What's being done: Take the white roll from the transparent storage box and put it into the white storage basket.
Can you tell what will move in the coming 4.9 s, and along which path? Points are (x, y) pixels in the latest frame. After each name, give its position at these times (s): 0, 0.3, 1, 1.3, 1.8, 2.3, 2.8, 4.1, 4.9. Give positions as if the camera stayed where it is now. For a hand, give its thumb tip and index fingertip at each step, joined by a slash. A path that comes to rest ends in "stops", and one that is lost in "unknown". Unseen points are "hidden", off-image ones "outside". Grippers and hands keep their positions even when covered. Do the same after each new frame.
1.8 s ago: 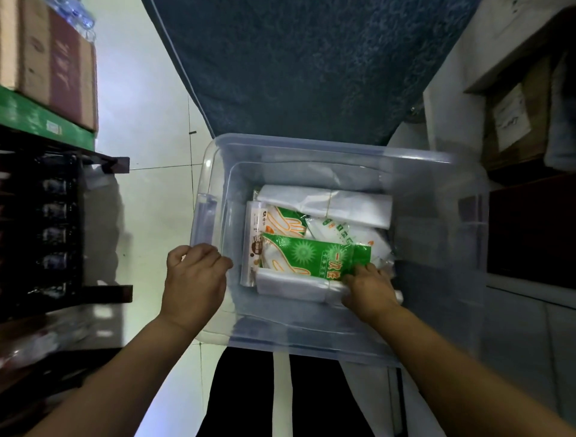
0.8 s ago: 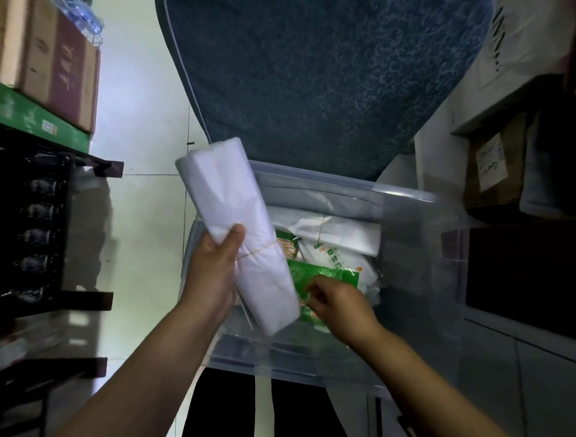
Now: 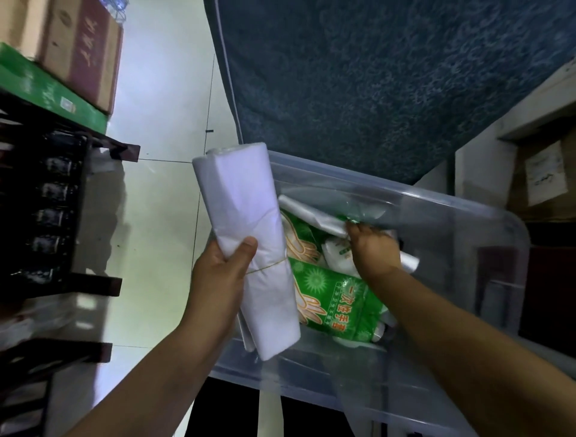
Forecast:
white banded bag roll: (249, 250) (231, 262) hidden hidden hidden hidden hidden hidden outside
white banded bag roll: (344, 231) (335, 232) hidden hidden hidden hidden outside outside outside
left hand: (251, 236)/(253, 227) (227, 237)/(234, 235) unknown
right hand: (361, 246)/(352, 230) (369, 270)/(362, 254) unknown

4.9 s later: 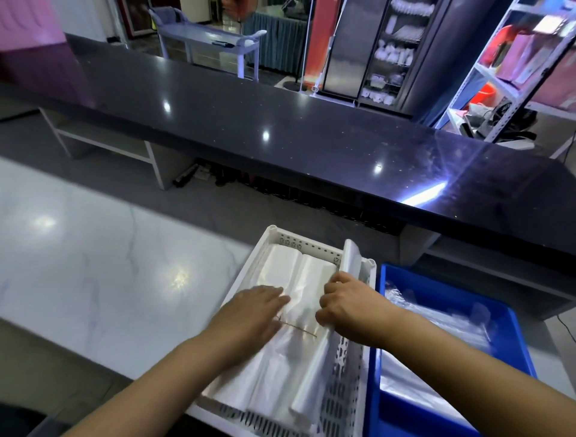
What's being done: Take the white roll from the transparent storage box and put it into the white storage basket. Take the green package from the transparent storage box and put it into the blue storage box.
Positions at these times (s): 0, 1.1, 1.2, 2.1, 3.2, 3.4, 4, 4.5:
white banded bag roll: (256, 311) (243, 304) stops
loose stack of white bags: (328, 335) (280, 316) (282, 316) (259, 338) stops
left hand: (278, 312)/(286, 287) (311, 371)/(312, 311) (304, 366)/(296, 305) outside/(222, 407) outside outside outside outside
right hand: (326, 320)/(325, 322) (337, 307)/(326, 292) (319, 295)/(308, 278) (271, 279)/(272, 252) outside outside outside outside

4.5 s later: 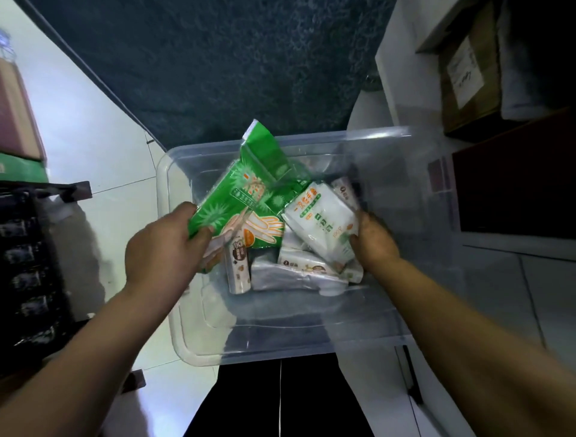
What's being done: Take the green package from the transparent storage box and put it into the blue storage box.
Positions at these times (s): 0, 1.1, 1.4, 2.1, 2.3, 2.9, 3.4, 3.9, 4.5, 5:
green glove package: (239, 198) (193, 66) hidden hidden hidden hidden hidden hidden hidden hidden
green glove package with white back: (322, 223) (289, 58) hidden hidden hidden hidden hidden hidden hidden hidden
left hand: (208, 227)/(199, 225) (229, 144)/(247, 148) unknown
right hand: (352, 236)/(359, 218) (290, 275)/(324, 175) (361, 426)/(344, 225) unknown

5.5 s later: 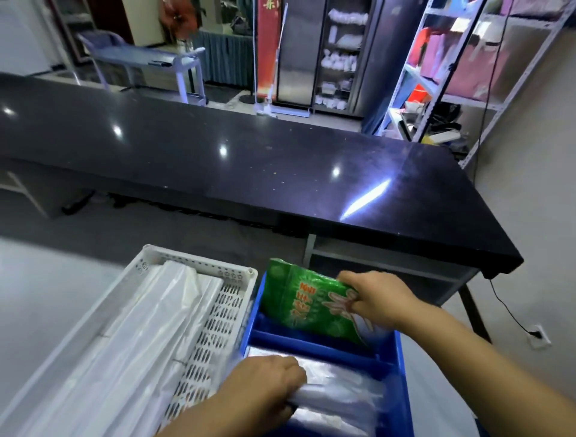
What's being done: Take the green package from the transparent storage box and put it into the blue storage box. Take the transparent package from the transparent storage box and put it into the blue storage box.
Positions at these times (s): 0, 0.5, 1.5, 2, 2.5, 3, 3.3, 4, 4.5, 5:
green glove package: (322, 305) (315, 306) (334, 303) stops
loose clear plastic gloves: (315, 392) (328, 392) (337, 301) (331, 330) (320, 335) (322, 333) (328, 333) (325, 340) (313, 344) (313, 344)
left hand: outside/(287, 407) (305, 416)/(305, 392) (321, 307)/(325, 302) (300, 327)/(312, 314) (288, 322)/(295, 315) (282, 324)/(291, 320) (276, 313)/(293, 309) (296, 335)/(295, 331) (235, 353)/(242, 337) outside
right hand: (343, 306)/(339, 287) (324, 301)/(320, 268) (367, 304)/(372, 302) (360, 339)/(356, 327) (351, 335)/(350, 330) (354, 336)/(348, 325) (369, 321)/(367, 309) (351, 334)/(359, 337) (335, 329)/(345, 340) outside

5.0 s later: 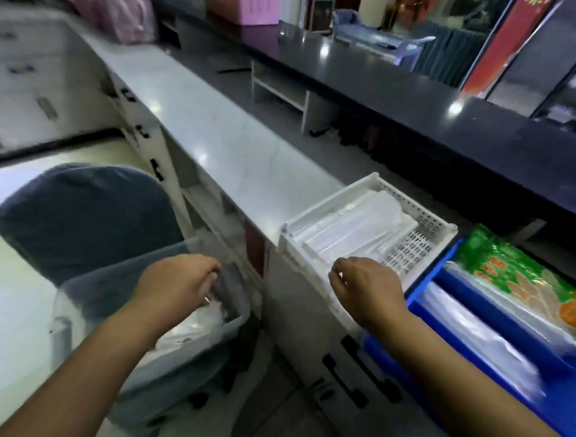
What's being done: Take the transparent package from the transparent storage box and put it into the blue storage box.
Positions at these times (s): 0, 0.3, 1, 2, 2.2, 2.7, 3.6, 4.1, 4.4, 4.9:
clear banded bag bundle: hidden (188, 322) (188, 322) (144, 311) (106, 318) outside (45, 331) (25, 242) (20, 214) hidden
clear banded bag bundle: hidden (162, 358) (162, 358) (162, 358) (160, 358) (154, 359) (128, 295) (53, 234) (47, 212) (106, 231)
left hand: (204, 276)/(210, 274) (40, 327)/(56, 320) (58, 332)/(69, 328) (103, 319)/(99, 318) (85, 299)/(89, 302) outside (10, 312)/(23, 308) (1, 225)/(31, 224) outside/(27, 201) (84, 190)/(101, 206)
right hand: (324, 271)/(333, 282) (196, 304)/(204, 315) (185, 297)/(189, 299) (137, 305)/(137, 305) (103, 310)/(104, 313) (159, 346)/(156, 341) (125, 285)/(128, 283) (47, 236)/(64, 234) (59, 237)/(56, 221) (91, 238)/(87, 221)

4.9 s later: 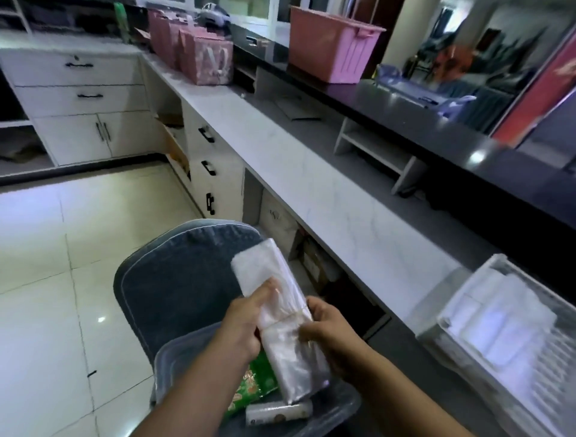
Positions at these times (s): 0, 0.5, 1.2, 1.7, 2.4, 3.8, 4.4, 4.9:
clear banded bag bundle: (281, 320) (425, 347) outside outside outside outside outside outside
left hand: (283, 283)/(280, 293) (442, 294)/(440, 311) outside outside outside outside outside outside
right hand: (300, 343)/(288, 319) (439, 394)/(435, 364) outside outside outside outside outside outside

